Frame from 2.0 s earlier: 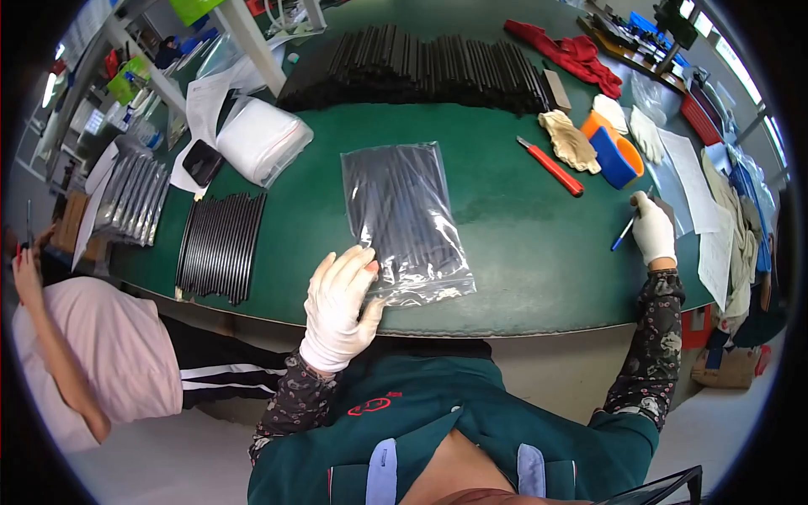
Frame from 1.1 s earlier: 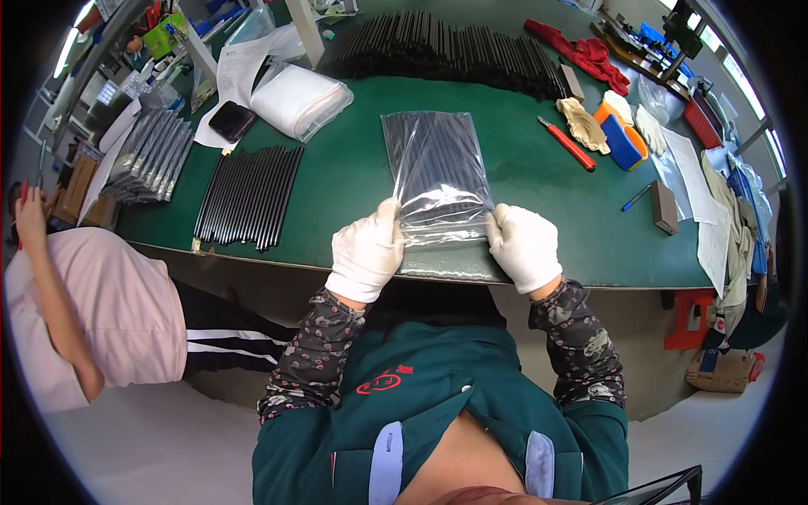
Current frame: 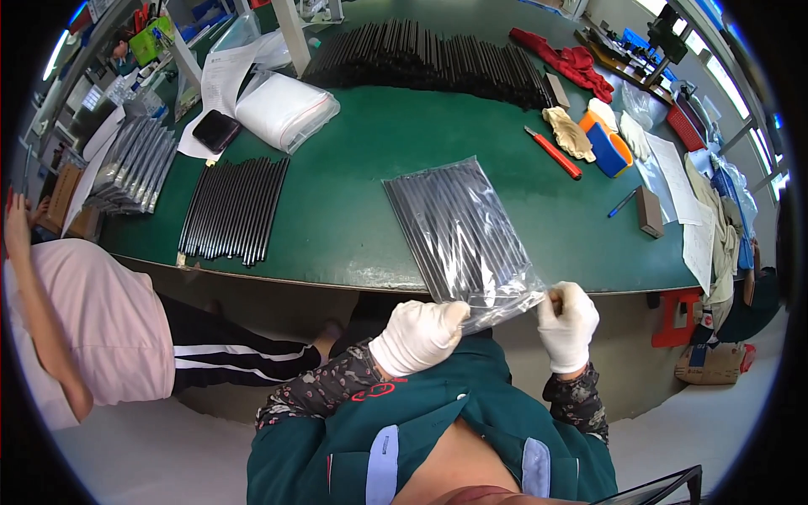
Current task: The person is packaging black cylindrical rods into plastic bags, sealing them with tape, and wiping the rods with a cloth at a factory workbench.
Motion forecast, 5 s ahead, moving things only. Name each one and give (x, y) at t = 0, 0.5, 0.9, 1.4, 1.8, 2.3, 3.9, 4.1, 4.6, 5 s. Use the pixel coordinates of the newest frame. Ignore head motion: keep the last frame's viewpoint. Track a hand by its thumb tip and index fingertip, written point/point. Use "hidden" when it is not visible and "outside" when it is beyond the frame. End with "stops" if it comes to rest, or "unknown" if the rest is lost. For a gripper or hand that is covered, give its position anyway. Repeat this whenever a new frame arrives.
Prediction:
clear zip bag of black rods: (462, 242) (458, 235) (467, 238) (468, 236) (466, 242) (468, 257) (447, 257) (448, 236) (448, 241) (445, 242)
left hand: (448, 315)/(456, 311) (466, 325)/(478, 316) (417, 311)/(432, 293) (410, 297)/(423, 273) (408, 290)/(419, 270) (489, 249)/(491, 187) (376, 296)/(390, 235) (352, 309)/(367, 251) (374, 305)/(384, 306) (421, 301)/(430, 323)
right hand: (546, 293)/(551, 299) (478, 314)/(470, 277) (468, 309)/(481, 249) (466, 314)/(482, 250) (475, 312)/(485, 251) (560, 271)/(568, 270) (437, 346)/(420, 343) (404, 324)/(390, 331) (469, 320)/(450, 324) (507, 292)/(494, 312)

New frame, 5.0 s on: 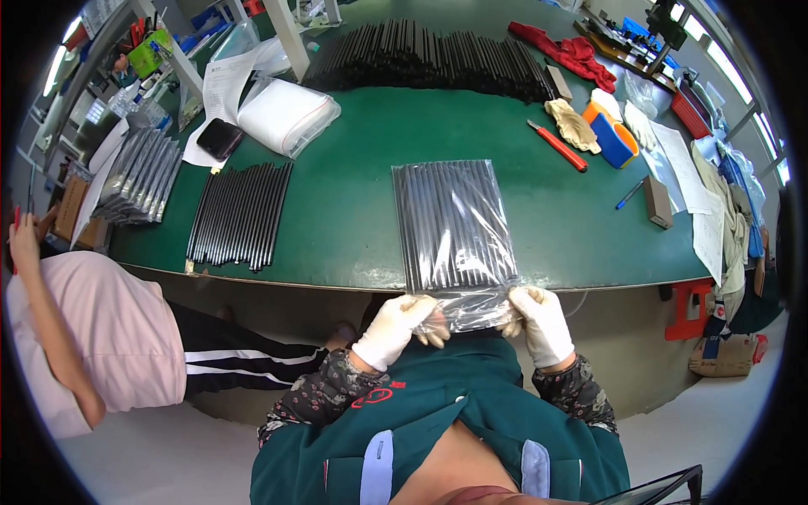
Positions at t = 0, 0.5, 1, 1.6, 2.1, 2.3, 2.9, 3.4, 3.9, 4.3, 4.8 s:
clear zip bag of black rods: (453, 240) (451, 261) (456, 252) (455, 252) (459, 251) (462, 251) (459, 243) (456, 244) (454, 256) stops
clear plastic zip bag: hidden hidden hidden hidden hidden hidden hidden hidden hidden (309, 112) (439, 111)
left hand: (430, 300)/(440, 322) (422, 318)/(441, 344) (418, 311)/(432, 331) (405, 330)/(410, 343) (414, 325)/(418, 342) (415, 326)/(420, 342) (418, 323)/(424, 337) (414, 323)/(422, 336) (331, 155)/(329, 140) (308, 95)/(309, 88) (360, 28)/(362, 40)
right hand: (517, 289)/(504, 310) (495, 310)/(480, 333) (502, 306)/(492, 330) (507, 329)/(501, 338) (486, 327)/(476, 340) (482, 325)/(475, 343) (437, 324)/(438, 339) (477, 313)/(479, 333) (584, 261)/(588, 241) (565, 265)/(564, 254) (516, 222)/(596, 154)

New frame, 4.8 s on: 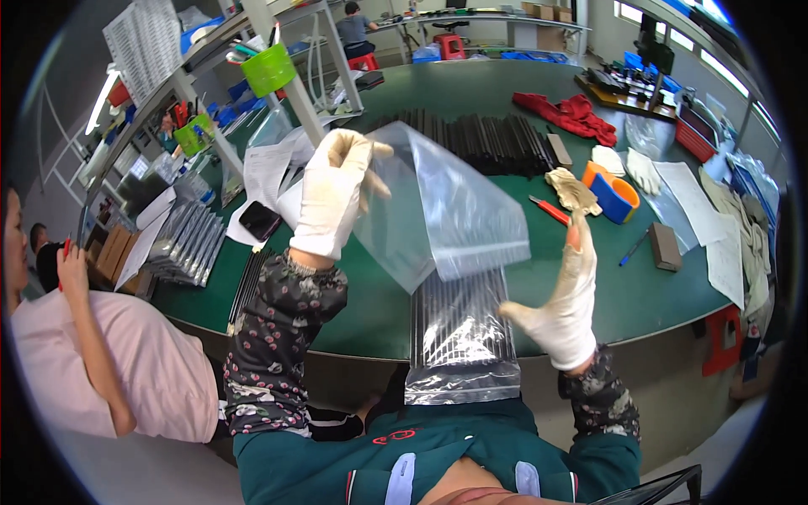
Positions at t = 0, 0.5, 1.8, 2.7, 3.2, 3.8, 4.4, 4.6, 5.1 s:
clear zip bag of black rods: (462, 328) (462, 328) (462, 328) (462, 328) (462, 328) (466, 332) (485, 364) stops
clear plastic zip bag: (436, 208) (451, 283) (503, 312) (486, 238) (444, 166) (438, 250) stops
left hand: (366, 142)/(369, 151) (401, 215)/(398, 191) (479, 362)/(481, 355) (459, 279)/(457, 271) (388, 190)/(378, 203) (401, 325)/(386, 308) (420, 363)/(457, 369) (452, 369)/(476, 369) (474, 389)/(482, 382)
right hand: (512, 297)/(572, 227) (499, 308)/(486, 305) (467, 369)/(478, 361) (499, 300)/(507, 298) (515, 174)/(521, 162) (505, 377)/(501, 395) (523, 415)/(527, 434) (560, 382)/(525, 411) (510, 394)/(496, 373)

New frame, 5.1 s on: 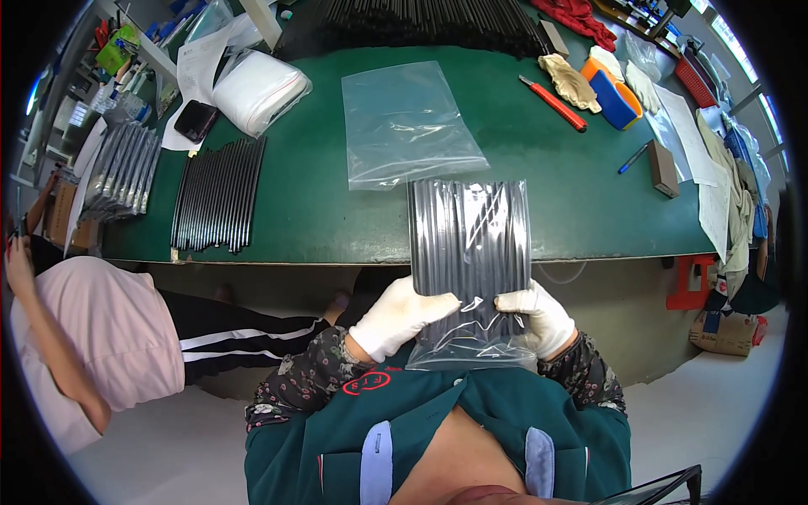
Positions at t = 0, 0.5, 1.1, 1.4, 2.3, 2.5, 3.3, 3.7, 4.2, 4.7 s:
clear zip bag of black rods: (471, 270) (495, 275) (459, 293) (426, 298) (455, 304) (449, 301) (450, 302) (455, 300) (449, 260) (461, 284)
clear plastic zip bag: (409, 126) (409, 126) (416, 127) (477, 170) (443, 201) (442, 192) (443, 208) (447, 228) (443, 223) (448, 207)
left hand: (457, 299)/(464, 288) (503, 355)/(452, 328) (384, 196)/(385, 187) (411, 204)/(423, 196) (386, 271)/(420, 265) (374, 262)/(394, 256) (417, 276)/(417, 262) (413, 313)/(408, 314) (481, 320)/(486, 311) (436, 288)/(437, 283)
right hand: (497, 304)/(479, 277) (486, 330)/(468, 295) (480, 350)/(448, 313) (464, 361)/(432, 320) (467, 360)/(446, 322) (467, 359)/(449, 319) (475, 359)/(449, 313) (473, 354)/(451, 309) (468, 352)/(453, 304) (478, 325)/(460, 288)

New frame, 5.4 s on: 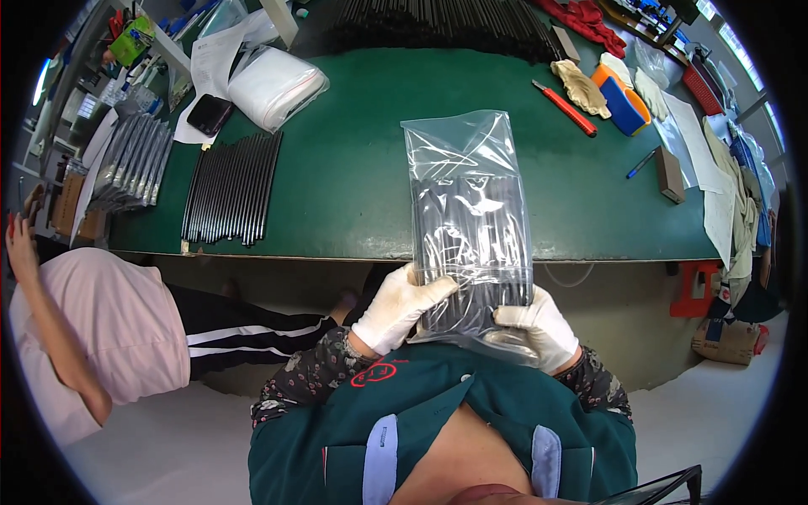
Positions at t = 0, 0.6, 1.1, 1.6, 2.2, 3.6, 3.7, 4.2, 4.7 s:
clear zip bag of black rods: (471, 263) (483, 262) (479, 259) (477, 256) (481, 269) (488, 271) (489, 271) (490, 270) (492, 264)
left hand: (448, 276)/(454, 269) (470, 283)/(487, 244) (457, 292)/(472, 221) (459, 296)/(478, 228) (468, 298)/(504, 245) (478, 300)/(504, 240) (480, 300)/(506, 239) stops
right hand: (498, 313)/(489, 284) (512, 303)/(505, 281) (510, 307)/(501, 286) (504, 311)/(499, 285) (497, 307)/(496, 285) (507, 303)/(508, 291) (508, 303)/(508, 293) (509, 302)/(498, 300) (513, 313)/(498, 300)

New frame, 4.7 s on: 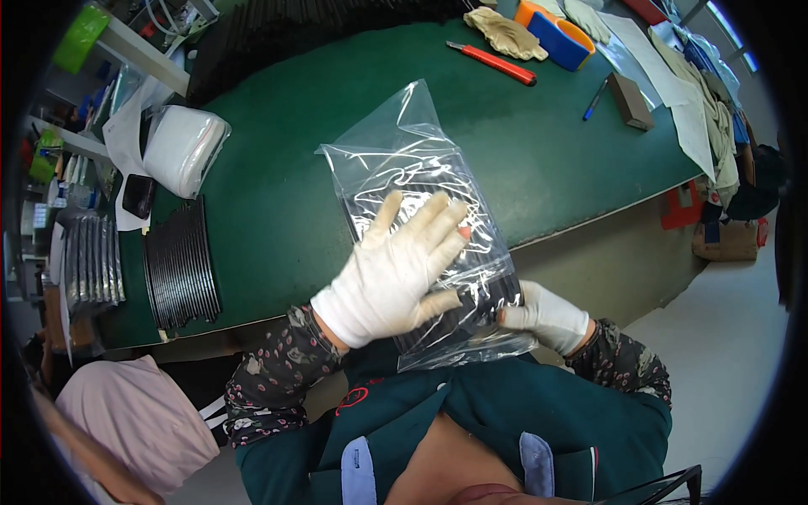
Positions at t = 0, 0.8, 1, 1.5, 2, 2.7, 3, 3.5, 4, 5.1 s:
clear zip bag of black rods: (454, 265) (425, 216) (424, 217) (411, 212) (427, 255) (421, 248) (419, 251) (423, 251) (407, 219) (409, 231)
clear plastic zip bag: (412, 187) (412, 184) (409, 190) (398, 184) (416, 233) (412, 226) (412, 226) (414, 230) (406, 215) (407, 229)
left hand: (450, 307)/(466, 235) (460, 264)/(457, 257) (430, 274)/(426, 267) (395, 286)/(385, 282) (413, 345)/(405, 338) (457, 320)/(451, 313) (447, 317)/(449, 309) (399, 311)/(396, 305) (381, 306)/(370, 322) (393, 306)/(416, 319)
right hand: (491, 312)/(473, 298) (483, 274)/(470, 265) (486, 277)/(474, 291) (456, 244)/(435, 276) (479, 322)/(460, 335) (489, 338)/(459, 323) (480, 340)/(454, 328) (446, 353)/(430, 344) (388, 282)/(379, 279) (473, 265)/(476, 298)

